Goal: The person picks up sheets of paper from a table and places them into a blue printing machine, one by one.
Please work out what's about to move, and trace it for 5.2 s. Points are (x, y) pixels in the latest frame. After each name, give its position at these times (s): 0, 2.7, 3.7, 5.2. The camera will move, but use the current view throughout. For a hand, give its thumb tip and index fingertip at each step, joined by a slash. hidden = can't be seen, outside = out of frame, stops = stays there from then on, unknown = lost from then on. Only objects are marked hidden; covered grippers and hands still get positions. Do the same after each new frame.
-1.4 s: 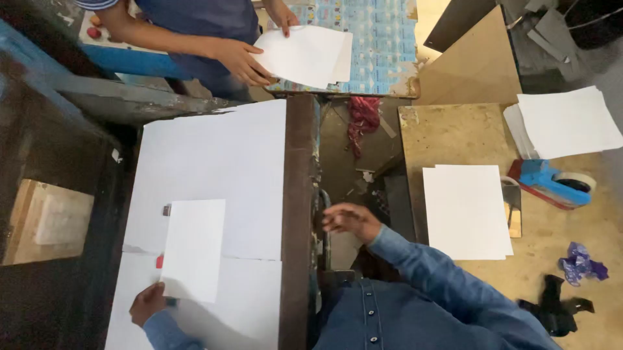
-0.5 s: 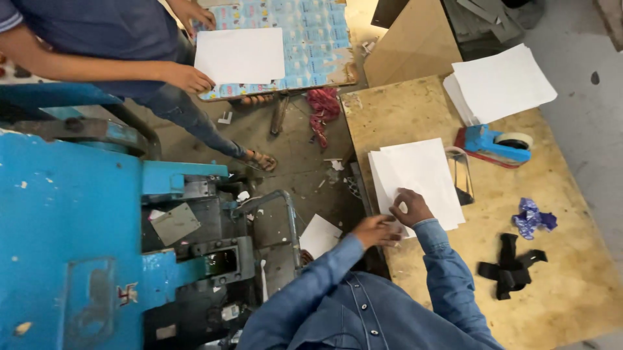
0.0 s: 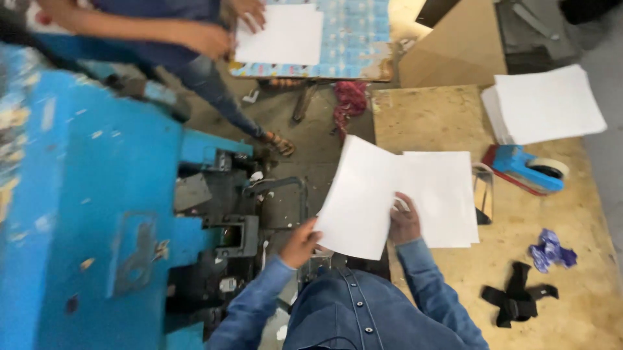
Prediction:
white paper sheet: (360, 198) (158, 232) (158, 232) hidden
white paper sheet: (438, 197) (438, 197) (413, 182) (162, 237)
right hand: (390, 211)/(395, 194) (375, 222)/(371, 216) (416, 208)/(447, 190) (341, 208)/(341, 194)

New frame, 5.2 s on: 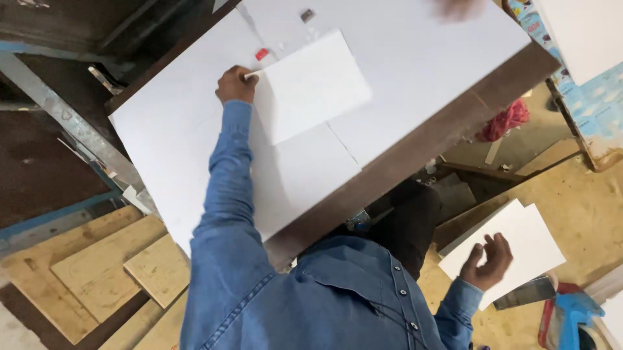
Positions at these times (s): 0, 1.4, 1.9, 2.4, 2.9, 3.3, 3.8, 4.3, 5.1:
white paper sheet: (310, 87) hidden hidden (594, 55) (594, 55) (594, 55) (594, 55) (594, 55) hidden
white paper sheet: (506, 253) (498, 272) (422, 93) (313, 82) hidden hidden hidden hidden (599, 66)
white paper sheet: hidden hidden (508, 265) (508, 265) (508, 265) (507, 276) (453, 193) (502, 160) outside
left hand: (258, 77)/(253, 74) (470, 272)/(477, 262) (340, 84)/(341, 70) (258, 79)/(254, 75) (389, 136)/(398, 120) (456, 271)/(462, 261) (413, 187)/(424, 175) unknown
right hand: (480, 244)/(494, 237) (503, 287)/(518, 287) (460, 207)/(470, 193) (490, 245)/(492, 240) (460, 257)/(470, 263) (473, 264)/(470, 265) (462, 249)/(459, 243) (441, 226)/(440, 220) (455, 251)/(468, 256)

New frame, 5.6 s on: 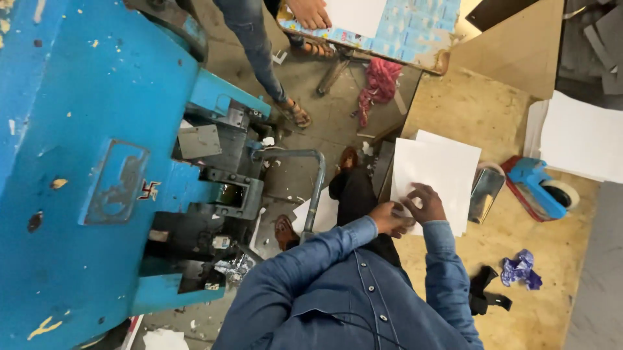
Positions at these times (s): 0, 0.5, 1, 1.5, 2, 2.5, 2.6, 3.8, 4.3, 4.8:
white paper sheet: (433, 185) (361, 177) (177, 122) (174, 170) hidden hidden hidden (268, 6) stops
white paper sheet: hidden (437, 177) (437, 177) (437, 177) (437, 177) (422, 184) (418, 189) (166, 160) hidden hidden
white paper sheet: hidden hidden hidden hidden hidden hidden hidden (418, 177) (418, 177) (381, 163)
left hand: (410, 220)/(407, 211) (321, 207)/(325, 188) (92, 159)/(88, 150) (130, 201)/(119, 202) (290, 214)/(297, 200) (405, 219)/(404, 207) (395, 221)/(398, 205) (114, 194)/(107, 194) (296, 184)/(298, 171) (361, 191)/(355, 178)
right hand: (402, 200)/(410, 198) (386, 188)/(393, 172) (314, 183)/(304, 172) (375, 183)/(374, 177) (389, 203)/(398, 201) (429, 198)/(438, 190) (431, 197)/(442, 186) (369, 177)/(373, 169) (397, 186)/(405, 184) (382, 185)/(383, 183)

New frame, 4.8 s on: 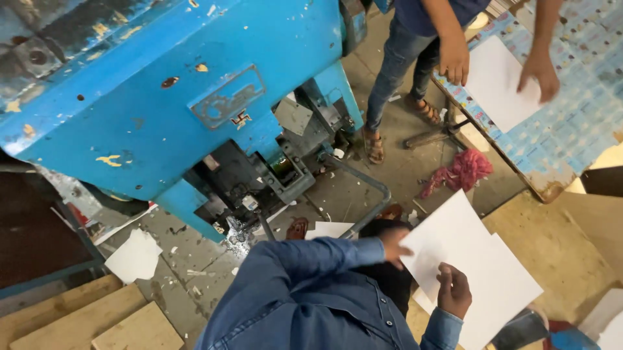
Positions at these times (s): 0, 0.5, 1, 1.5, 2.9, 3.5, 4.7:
white paper sheet: (453, 248) (353, 73) (281, 119) (504, 87) stops
white paper sheet: hidden (471, 271) (471, 271) (471, 271) (351, 68) (282, 114) hidden
left hand: (411, 255)/(412, 240) (274, 55)/(274, 43) (240, 115)/(234, 108) (254, 71)/(249, 54) (280, 53)/(284, 43) (232, 111)/(225, 109) (426, 270)/(430, 264)
right hand: (446, 268)/(444, 266) (401, 232)/(404, 225) (408, 237)/(410, 230) (417, 260)/(432, 264) (409, 243)/(408, 237) (412, 238)/(417, 232) (461, 281)/(468, 281)

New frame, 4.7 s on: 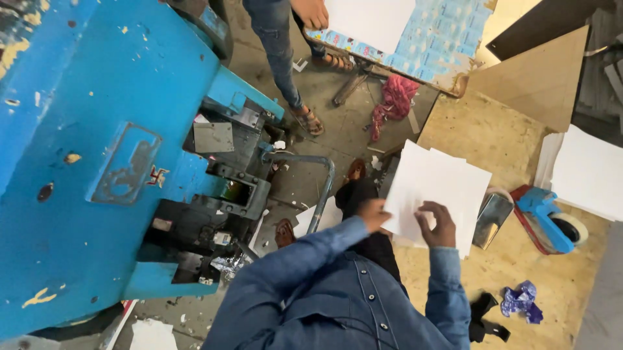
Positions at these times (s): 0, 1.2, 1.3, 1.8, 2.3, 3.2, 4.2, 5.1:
white paper sheet: (428, 194) (172, 157) (355, 19) stops
white paper sheet: hidden (414, 197) (414, 197) (437, 194) (367, 189) (181, 168) hidden hidden
white paper sheet: hidden hidden hidden hidden (438, 195) (438, 195) (425, 200) (164, 108)
left hand: (390, 216)/(392, 209) (123, 184)/(112, 182) (105, 166)/(83, 162) (345, 211)/(354, 201) (330, 192)/(333, 188) (143, 193)/(136, 193) (377, 226)/(380, 214) (72, 131)/(71, 121)
right hand: (416, 212)/(422, 208) (360, 194)/(363, 183) (375, 204)/(386, 192) (405, 209)/(412, 211) (384, 212)/(385, 207) (345, 208)/(343, 202) (389, 212)/(390, 212) (387, 218)/(398, 217)

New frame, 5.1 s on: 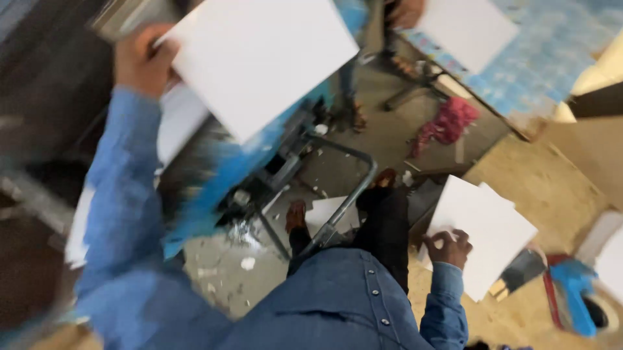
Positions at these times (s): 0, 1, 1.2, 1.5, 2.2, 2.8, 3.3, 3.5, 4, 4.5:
white paper sheet: (258, 56) hidden hidden hidden hidden (464, 29) stops
white paper sheet: (479, 236) (482, 237) (490, 238) (455, 227) (342, 119) (239, 104) hidden hidden hidden hidden
white paper sheet: hidden hidden hidden hidden (469, 225) (469, 225) (469, 225) (469, 225) (469, 227) (324, 116)
left hand: (182, 48)/(183, 39) (303, 144)/(306, 126) (394, 221)/(403, 216) (409, 231)/(412, 223) (263, 124)/(267, 109) (192, 116)/(188, 113) (252, 84)/(259, 68) (371, 189)/(380, 183) (423, 239)/(431, 228) (260, 104)/(257, 90)
right hand: (423, 238)/(434, 241) (447, 244)/(453, 248) (448, 241)/(454, 246) (432, 235)/(427, 231) (369, 175)/(375, 153) (351, 162)/(351, 148) (413, 229)/(429, 229) (418, 233)/(432, 234) (457, 235)/(469, 231) (381, 169)/(387, 144)

